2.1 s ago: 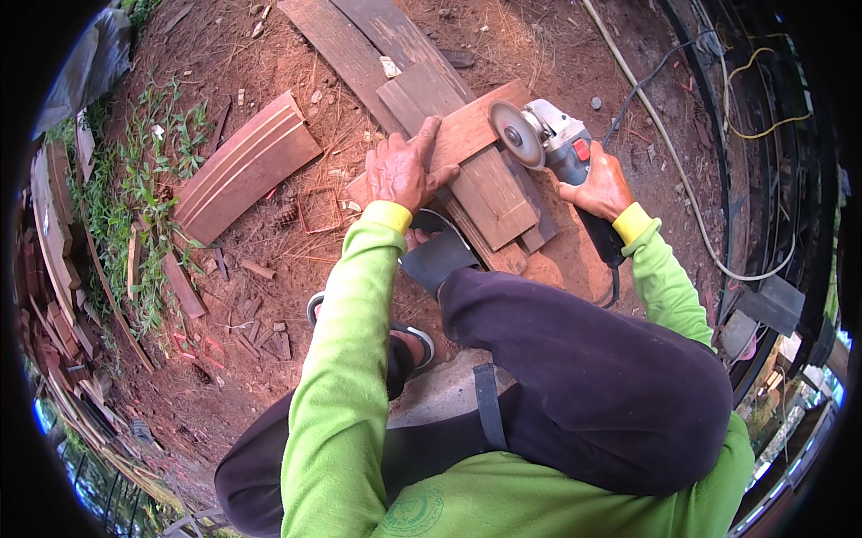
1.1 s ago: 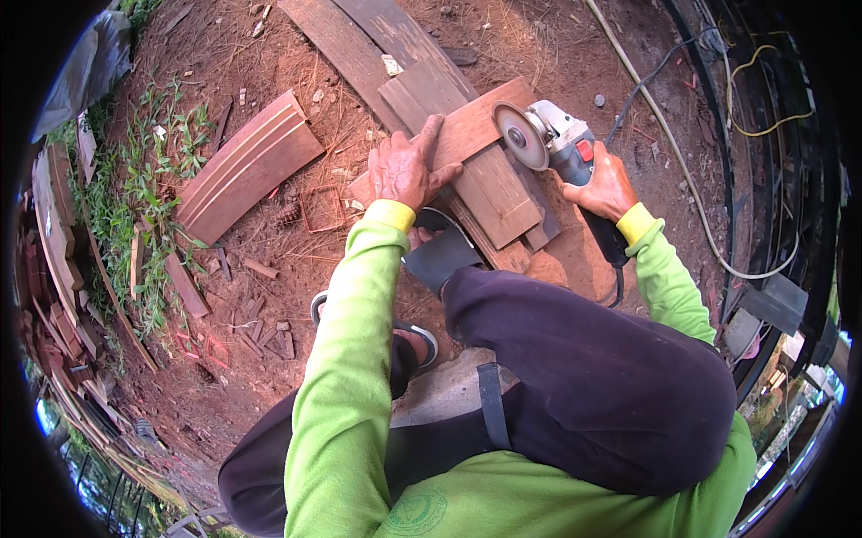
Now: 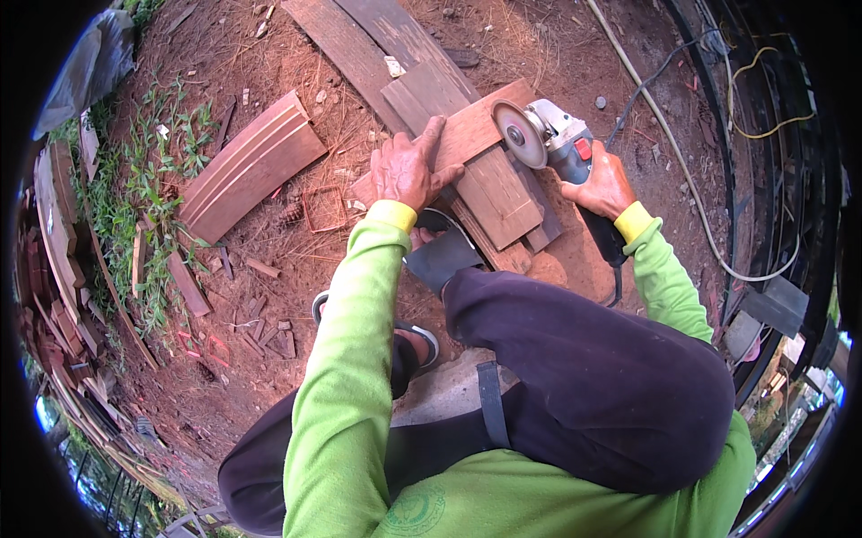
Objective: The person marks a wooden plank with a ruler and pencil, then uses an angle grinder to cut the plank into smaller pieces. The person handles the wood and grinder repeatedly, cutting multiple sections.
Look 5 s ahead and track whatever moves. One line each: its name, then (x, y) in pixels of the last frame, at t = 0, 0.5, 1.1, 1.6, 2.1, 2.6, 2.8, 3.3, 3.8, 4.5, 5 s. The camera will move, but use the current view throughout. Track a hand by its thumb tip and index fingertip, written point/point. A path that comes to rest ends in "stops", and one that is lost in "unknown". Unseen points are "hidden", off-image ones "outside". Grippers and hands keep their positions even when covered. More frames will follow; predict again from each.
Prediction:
right hand: (565, 183)/(590, 155) (564, 181)/(589, 153) (564, 178)/(589, 151) (565, 177)/(584, 147) (562, 174)/(586, 147) (565, 174)/(585, 145) (564, 177)/(584, 148) (563, 173)/(583, 143) stops

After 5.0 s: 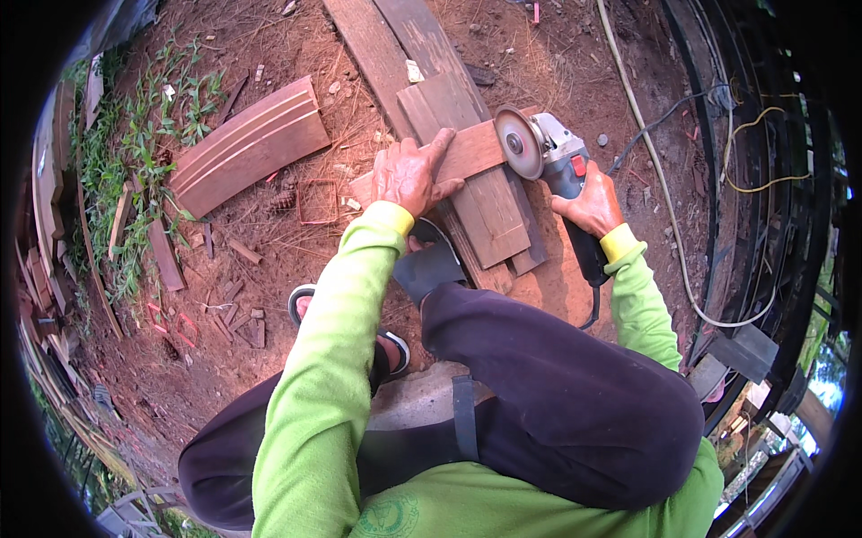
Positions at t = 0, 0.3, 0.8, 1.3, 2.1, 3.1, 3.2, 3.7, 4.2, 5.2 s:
angle grinder: (564, 167) (564, 166) (563, 165) (563, 164) (560, 160) (582, 164) (578, 165) (561, 167) (557, 164) (552, 159)
right hand: (556, 198)/(580, 174) (555, 196)/(580, 174) (555, 195)/(581, 172) (555, 193)/(580, 171) (554, 191)/(579, 167) (571, 192)/(599, 174) (567, 194)/(594, 175) (555, 195)/(580, 170) (551, 192)/(573, 167) (547, 188)/(567, 162)

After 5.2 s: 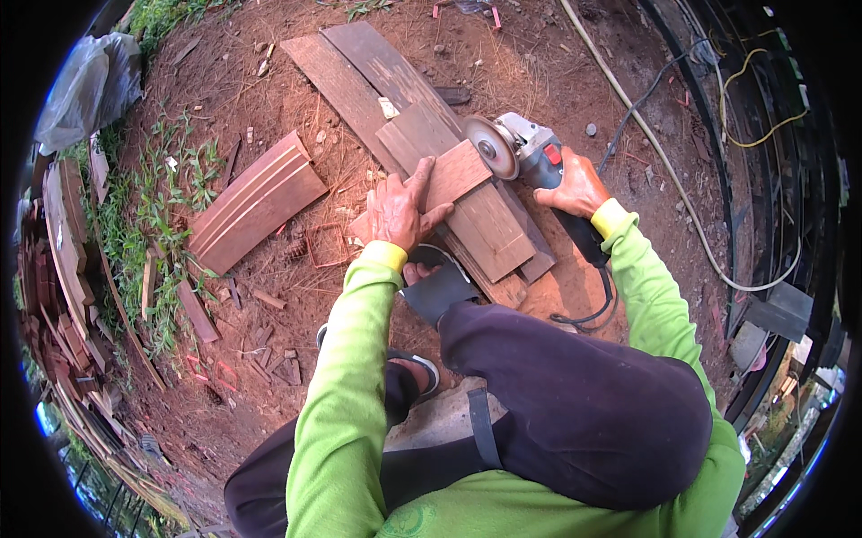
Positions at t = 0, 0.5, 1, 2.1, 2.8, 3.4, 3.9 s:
angle grinder: (541, 161) (583, 144) (607, 150) (616, 163) (635, 162) (609, 157) (601, 166)
short reddish wooden plank: (438, 184) (430, 189) (397, 200) (379, 226) (392, 217) stops
small wooden offcut block: (480, 133) (480, 133) (480, 133) (480, 133) (490, 132) (199, 343) (200, 345)
left hand: (449, 208)/(428, 159) (447, 218)/(418, 162) (402, 240)/(370, 184) (453, 196)/(417, 158) (478, 144)/(475, 136) (224, 310)/(211, 334) (410, 241)/(375, 198)
right hand: (541, 193)/(557, 161) (568, 164)/(586, 144) (596, 160)/(600, 151) (607, 171)/(612, 163) (620, 168)/(626, 161) (593, 167)/(600, 161) (587, 175)/(594, 164)

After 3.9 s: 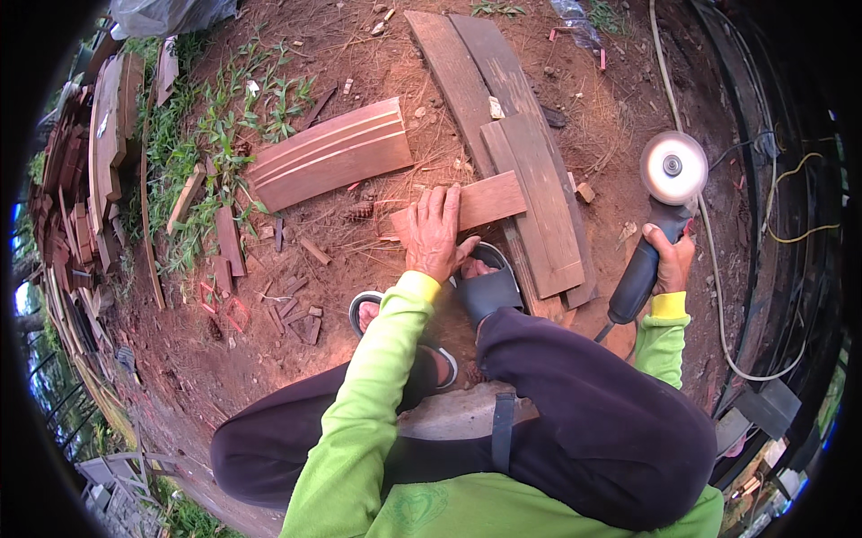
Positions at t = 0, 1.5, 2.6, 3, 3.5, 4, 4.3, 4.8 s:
angle grinder: (663, 222) (665, 214) (686, 232) (681, 226) (689, 226) (684, 224) (678, 226) (711, 247)
short reddish wooden plank: (462, 207) (318, 184) (440, 164) (433, 159) (445, 155) (462, 145) (452, 143) (545, 147)
long reddish wooden plank: (334, 168) (334, 168) (467, 149) (461, 144) (468, 143) (446, 153) (438, 152) (529, 149)
left hand: (473, 238)/(456, 187) (324, 207)/(310, 163) (444, 184)/(435, 132) (431, 183)/(428, 136) (443, 171)/(441, 131) (439, 181)/(425, 144) (430, 183)/(410, 140) (521, 181)/(517, 127)
right hand: (650, 226)/(656, 218) (653, 222)/(659, 215) (669, 234)/(675, 227) (668, 227)/(676, 220) (673, 226)/(677, 223) (669, 227)/(676, 220) (665, 229)/(671, 223) (701, 244)/(704, 245)

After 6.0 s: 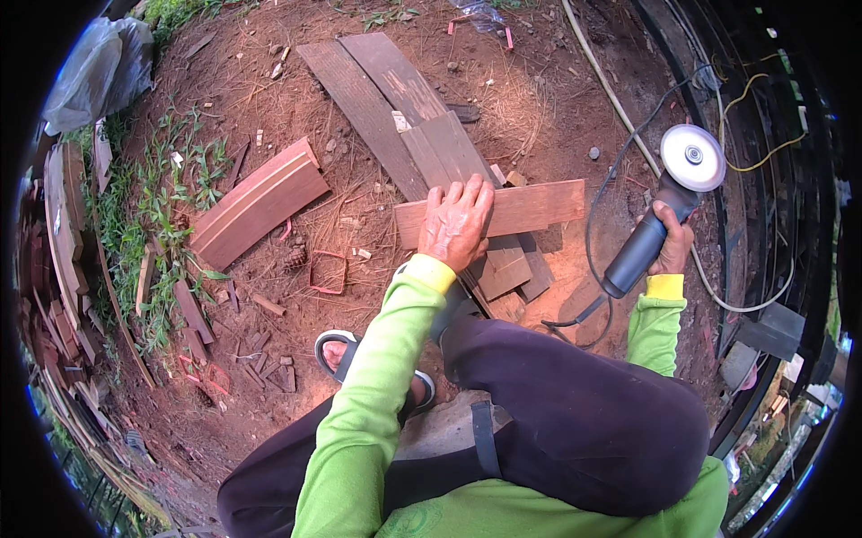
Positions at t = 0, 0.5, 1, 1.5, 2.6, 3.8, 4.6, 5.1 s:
angle grinder: (669, 206) (662, 198) (666, 194) (664, 190) stops
short reddish wooden plank: (501, 211) (493, 200) stops
left hand: (480, 238)/(488, 185) (476, 214)/(476, 165) (475, 208)/(473, 175) (477, 205)/(473, 174) (477, 207)/(473, 176) (484, 216)/(473, 174) (486, 213)/(485, 177) (485, 208)/(488, 180)

